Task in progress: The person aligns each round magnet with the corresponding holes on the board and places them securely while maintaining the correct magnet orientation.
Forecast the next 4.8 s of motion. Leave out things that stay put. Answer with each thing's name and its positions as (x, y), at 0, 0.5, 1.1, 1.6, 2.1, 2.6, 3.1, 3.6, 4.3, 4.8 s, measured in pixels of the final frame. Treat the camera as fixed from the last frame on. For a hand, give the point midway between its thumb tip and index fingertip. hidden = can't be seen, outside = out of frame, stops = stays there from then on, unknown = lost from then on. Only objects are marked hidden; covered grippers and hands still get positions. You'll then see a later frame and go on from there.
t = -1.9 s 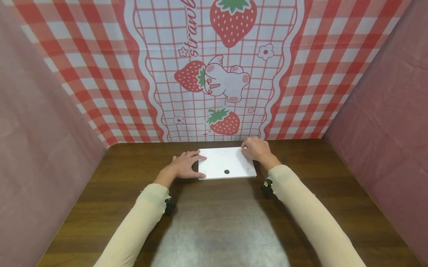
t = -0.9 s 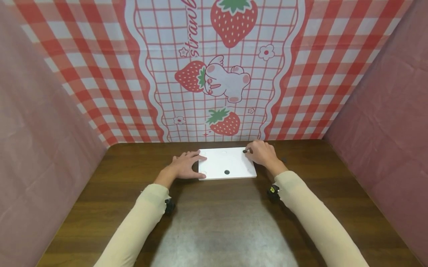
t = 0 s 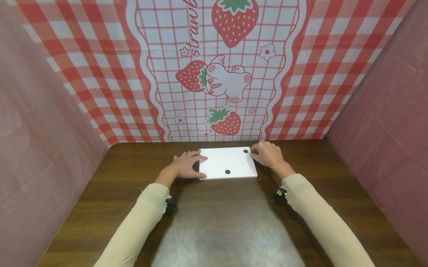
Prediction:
right hand: (254, 152) (258, 152) (263, 153) (265, 153) (273, 153) (279, 151) (282, 155) (284, 158) stops

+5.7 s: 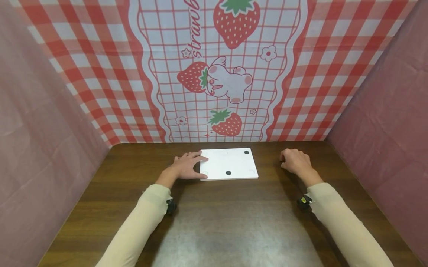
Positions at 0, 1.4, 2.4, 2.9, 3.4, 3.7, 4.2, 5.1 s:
small round black magnet: (282, 161) (281, 160) (272, 160) (269, 161) (265, 162) (263, 163) (259, 164) (253, 165)
right hand: (286, 163) (283, 161) (274, 162) (271, 163) (268, 164) (266, 165) (262, 166) (256, 167)

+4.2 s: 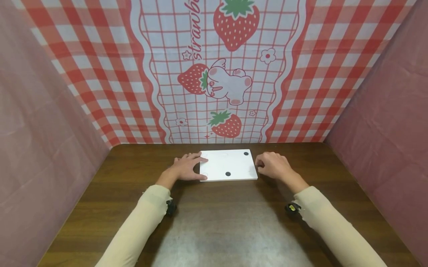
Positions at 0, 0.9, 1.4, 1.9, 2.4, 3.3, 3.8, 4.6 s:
small round black magnet: (258, 165) (253, 166) (252, 169) stops
right hand: (261, 168) (255, 168) (254, 171) (252, 173) (253, 173) (253, 173) (251, 172) (251, 166)

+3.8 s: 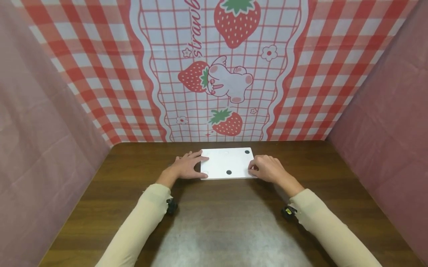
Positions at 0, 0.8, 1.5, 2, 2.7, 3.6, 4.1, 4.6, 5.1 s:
right hand: (252, 170) (252, 165) (253, 158) (251, 156) (247, 162) (248, 166) stops

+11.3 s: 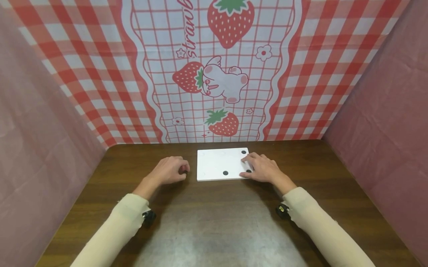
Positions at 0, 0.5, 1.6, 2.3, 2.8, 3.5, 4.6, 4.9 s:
small round black magnet: (187, 172) (190, 171) (199, 169) (201, 172) stops
left hand: (191, 173) (195, 172) (204, 171) (205, 173) (208, 173) (208, 174) (208, 173) (208, 170)

